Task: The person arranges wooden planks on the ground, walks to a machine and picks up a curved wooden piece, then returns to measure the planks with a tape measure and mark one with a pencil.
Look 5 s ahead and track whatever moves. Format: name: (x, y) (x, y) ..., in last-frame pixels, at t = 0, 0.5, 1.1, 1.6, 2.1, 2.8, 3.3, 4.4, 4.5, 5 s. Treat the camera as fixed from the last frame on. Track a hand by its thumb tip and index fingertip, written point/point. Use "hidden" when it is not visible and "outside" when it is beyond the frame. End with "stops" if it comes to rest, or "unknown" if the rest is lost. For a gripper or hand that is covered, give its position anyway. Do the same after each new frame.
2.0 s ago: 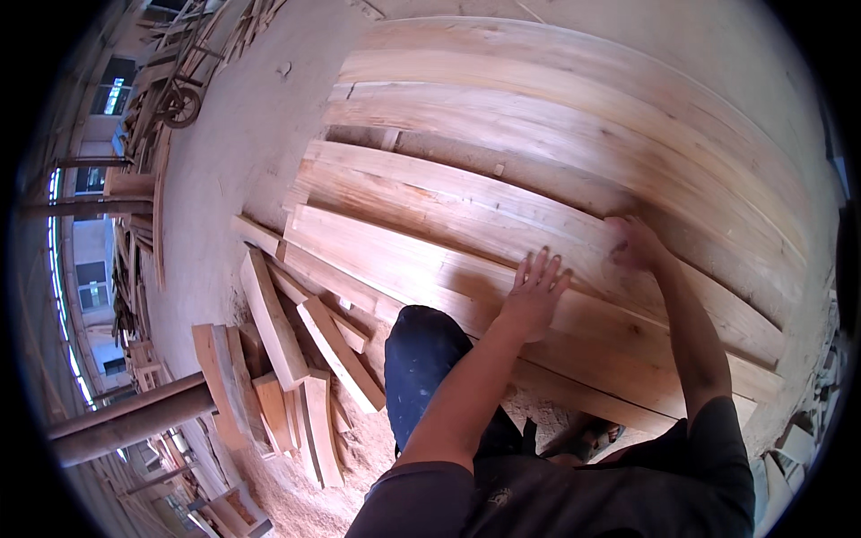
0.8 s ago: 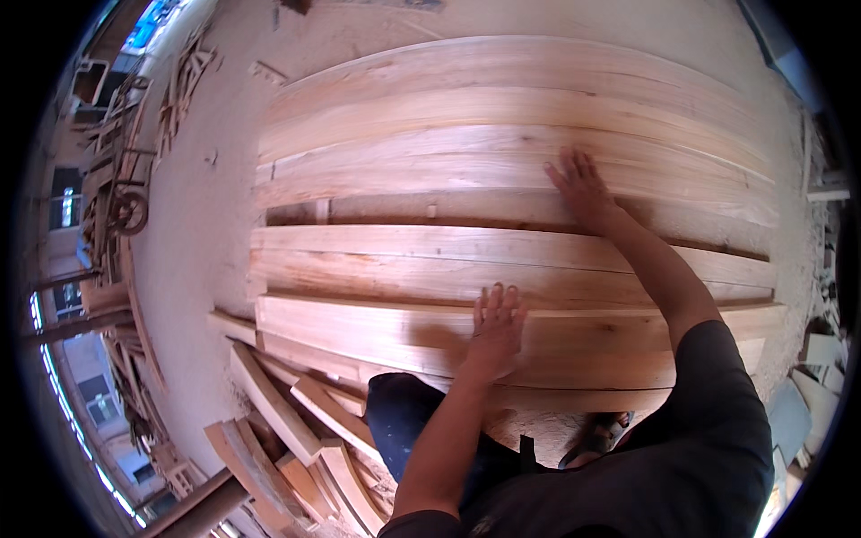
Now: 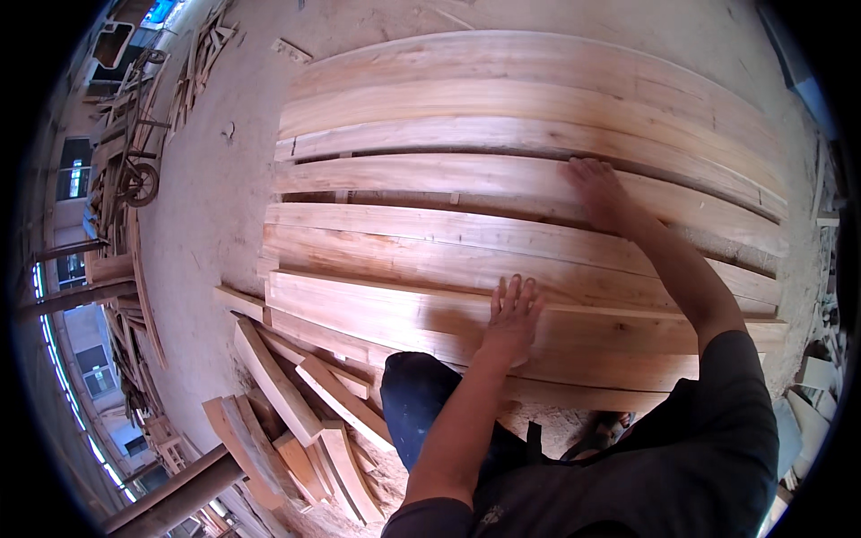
wide pale wooden plank: (518, 176) (518, 198) (642, 227) stops
narrow plank with black mark: (518, 133) (518, 133) (518, 133) (518, 133) (518, 133) (518, 133) (518, 133) (607, 151) (630, 161) (688, 207)
brownish wooden plank: (504, 315) (504, 315) (504, 315) (504, 315) (504, 315) (504, 315) (528, 320) (648, 325) stops
left hand: (528, 327)/(540, 295) (529, 328)/(539, 293) (527, 334)/(537, 297) (537, 356)/(531, 295) (517, 333)/(532, 297) (526, 335)/(543, 296) (527, 329)/(535, 293) (418, 118)/(415, 121) (494, 125)/(484, 114) (577, 172)/(567, 149)
right hand: (590, 194)/(573, 165) (585, 211)/(581, 193) (588, 151)/(582, 127) (582, 150)/(575, 127) (586, 151)/(574, 128) (573, 162)/(570, 130) (589, 293)/(606, 268) (578, 302)/(595, 288) (578, 301)/(595, 286) (578, 300)/(613, 276)

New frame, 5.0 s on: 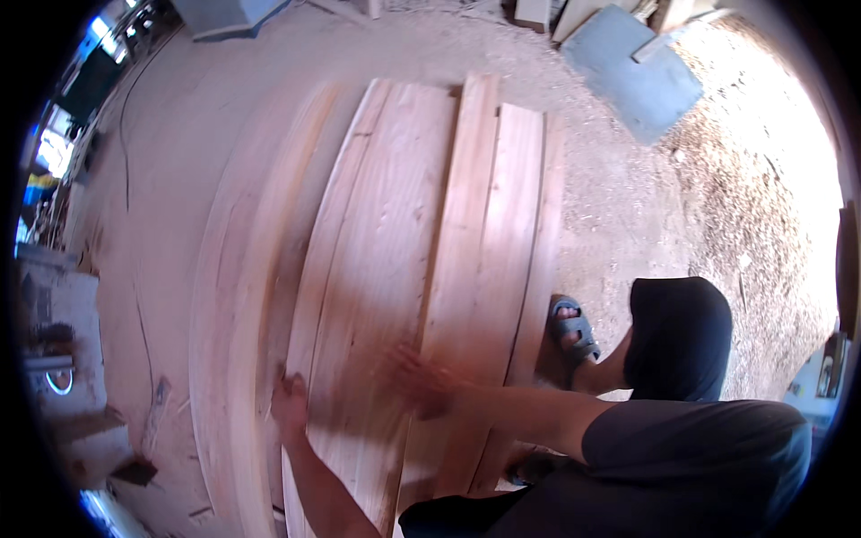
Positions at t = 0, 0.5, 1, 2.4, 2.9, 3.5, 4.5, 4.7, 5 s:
narrow plank with black mark: (315, 269) (303, 294) (297, 328) stops
yellowish knotted wooden plank: (260, 256) (260, 256) (260, 256) (262, 308) (286, 305) (292, 305) (284, 368) (251, 396) (251, 396)
brownish wooden plank: (448, 296) (448, 296) (435, 351) (413, 417) stops
left hand: (295, 378)/(279, 373) (310, 392)/(278, 386) (434, 476)/(398, 458) (253, 469)/(218, 442) (274, 455)/(247, 431) (280, 436)/(246, 412) (282, 444)/(247, 444) (312, 460)/(283, 469) (423, 501)/(404, 515)
right hand: (404, 403)/(379, 371) (401, 409)/(376, 380) (404, 405)/(380, 377) (400, 376)/(394, 333) (402, 381)/(395, 335) (407, 381)/(397, 335) (426, 368)/(397, 325) (425, 369)/(395, 326) (424, 357)/(396, 317)

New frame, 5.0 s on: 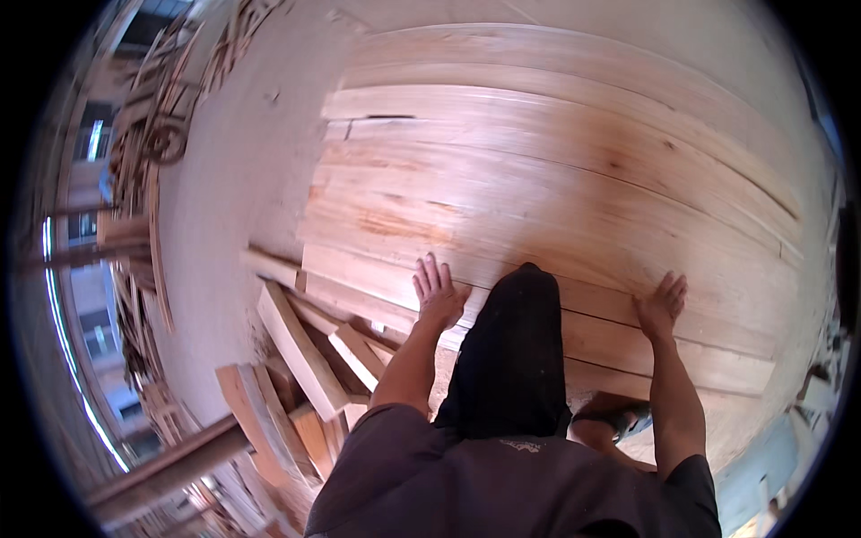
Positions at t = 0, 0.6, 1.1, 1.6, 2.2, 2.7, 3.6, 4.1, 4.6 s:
narrow plank with black mark: (552, 149) (552, 149) (552, 149) (552, 149) (552, 149) (552, 149) (475, 143) stops
long cream wooden plank: (572, 338) (572, 338) (494, 307) (472, 311) (496, 350) stops
left hand: (467, 288)/(441, 264) (378, 264)/(350, 253) (342, 275)/(306, 258) (341, 269)/(313, 268) (338, 263)/(322, 265) (310, 181)/(307, 186) (340, 136)/(328, 135) (380, 128)/(364, 121) (455, 180)/(426, 158)
right hand: (636, 297)/(673, 275) (653, 298)/(673, 278) (595, 320)/(609, 294) (522, 298)/(547, 268) (490, 213)/(506, 182) (473, 215)/(493, 182) (471, 230)/(482, 197) (469, 231)/(479, 199) (490, 187)/(496, 160)

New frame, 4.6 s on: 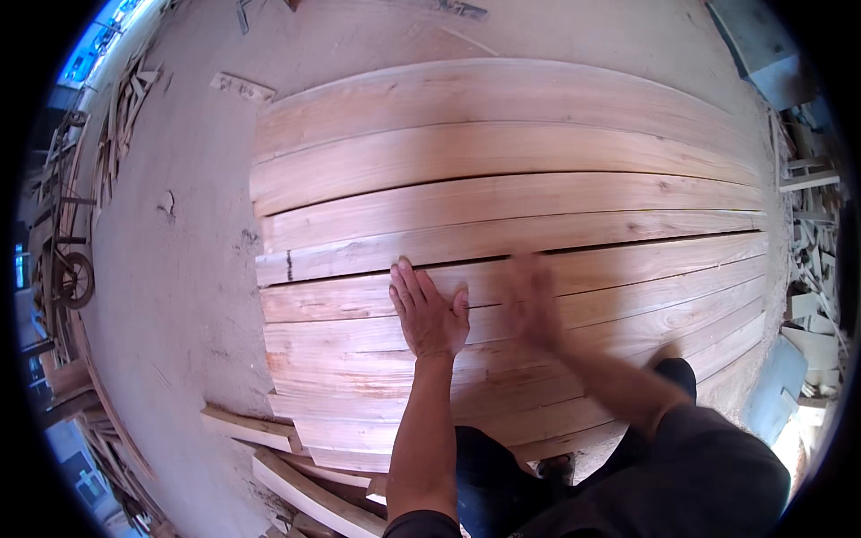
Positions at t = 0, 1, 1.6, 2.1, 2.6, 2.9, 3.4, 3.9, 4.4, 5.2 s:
narrow reddish wooden plank: (510, 417) (510, 417) (510, 417) (510, 417) (617, 367) (628, 372) (598, 403) (620, 417) stops
broad pinkish wooden plank: (482, 91) (449, 100) (575, 99) stops
left hand: (461, 292)/(415, 270) (464, 294)/(420, 278) (437, 287)/(405, 265) (513, 299)/(471, 289) (516, 436)/(501, 429) (533, 451)/(523, 440) (538, 428)/(534, 436) (605, 459)/(586, 451) outside outside
right hand: (510, 291)/(512, 257) (491, 76)/(500, 61) (588, 319)/(609, 283) (593, 311)/(610, 271) (691, 374)/(691, 375) (694, 373)/(690, 373) (704, 364)/(695, 361) (672, 410)/(667, 417) (751, 493)/(750, 473) (776, 478)/(775, 463)

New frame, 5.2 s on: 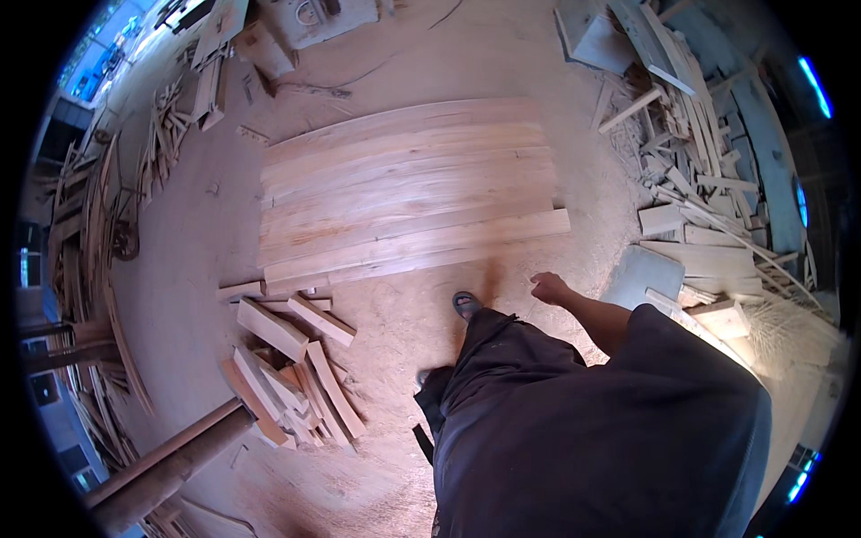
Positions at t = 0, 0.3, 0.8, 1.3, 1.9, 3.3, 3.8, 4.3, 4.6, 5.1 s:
left hand: (448, 468)/(440, 468) (405, 489)/(393, 489) (456, 509)/(445, 510) (440, 491)/(426, 490) (476, 494)/(464, 496) (474, 502)/(469, 505) (456, 504)/(457, 502) outside outside outside
right hand: (535, 290)/(532, 281) (554, 343)/(551, 332) (518, 377)/(522, 362) (542, 377)/(543, 361) (560, 358)/(552, 350) (465, 405)/(459, 396) (410, 382)/(408, 374) outside outside (256, 522)/(259, 515)

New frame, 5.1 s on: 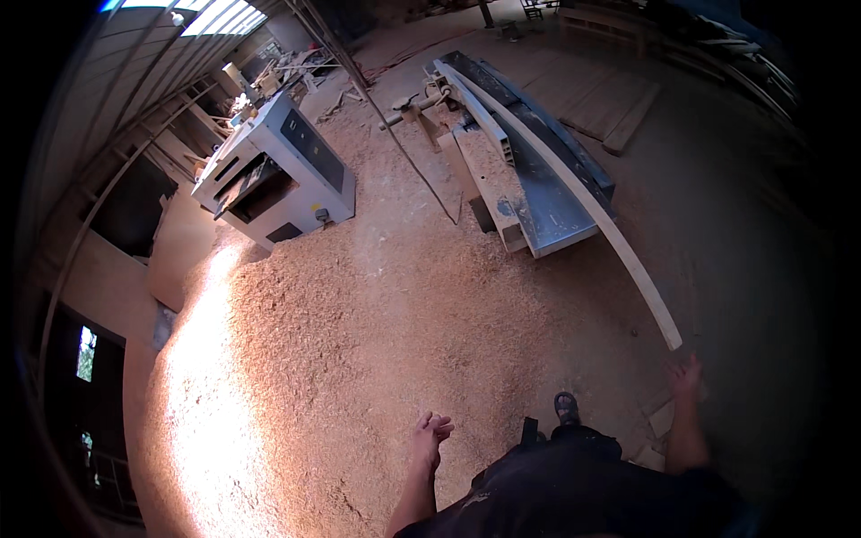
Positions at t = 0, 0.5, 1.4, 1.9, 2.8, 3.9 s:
yellow tape measure: hidden hidden (421, 78) (421, 78) hidden (312, 296)
long curved wooden strip: (561, 171) (545, 153) (533, 132) stops
left hand: (436, 416)/(431, 412) (438, 490)/(430, 488) (326, 282)/(325, 283) (348, 200)/(349, 200) (435, 105)/(439, 102) (328, 298)/(330, 305)
right hand: (692, 353)/(686, 354) (671, 309)/(669, 308) (421, 276)/(427, 277) (410, 207)/(417, 208) (341, 217)/(346, 228) (328, 302)/(334, 307)

